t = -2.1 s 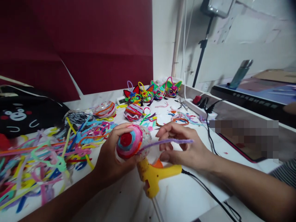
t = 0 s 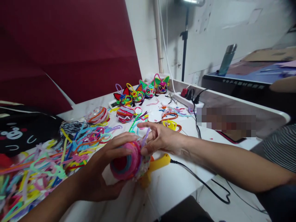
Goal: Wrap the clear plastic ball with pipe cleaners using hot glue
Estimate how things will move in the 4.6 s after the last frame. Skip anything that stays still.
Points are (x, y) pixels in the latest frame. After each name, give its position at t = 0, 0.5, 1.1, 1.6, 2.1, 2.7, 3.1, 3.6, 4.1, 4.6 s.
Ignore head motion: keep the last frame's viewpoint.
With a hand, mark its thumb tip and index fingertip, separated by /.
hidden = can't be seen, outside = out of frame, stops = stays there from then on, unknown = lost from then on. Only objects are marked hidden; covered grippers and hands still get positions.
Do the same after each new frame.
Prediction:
clear plastic ball wrapped in colorful pipe cleaners: (130, 160) (131, 138) (127, 145) (124, 150) (111, 142) (108, 141) (104, 144) (104, 148) stops
purple pipe cleaner: (145, 138) (148, 128) (145, 138) (140, 146) (132, 143) (122, 140) (116, 138) (119, 144) stops
yellow hot glue gun: (149, 170) (149, 170) (149, 170) (149, 170) (142, 171) (145, 164) (151, 145) (154, 148) (154, 153) (156, 148)
left hand: (123, 172)/(133, 152) (135, 149)/(127, 122) (136, 152)/(127, 131) (132, 156)/(126, 136) (107, 145)/(110, 130) (107, 145)/(104, 130) (108, 151)/(101, 132) (113, 155)/(102, 134) (112, 152)/(102, 132) (113, 154)/(103, 134)
right hand: (143, 156)/(136, 127) (141, 146)/(142, 121) (135, 155)/(138, 128) (133, 154)/(137, 145) (156, 179)/(153, 165) (151, 165)/(147, 161) (144, 152)/(140, 154) (143, 158)/(143, 159) (143, 164)/(146, 166) (145, 158)/(147, 161)

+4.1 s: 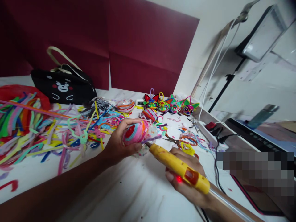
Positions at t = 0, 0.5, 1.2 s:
yellow hot glue gun: (179, 168) (184, 164) (181, 169)

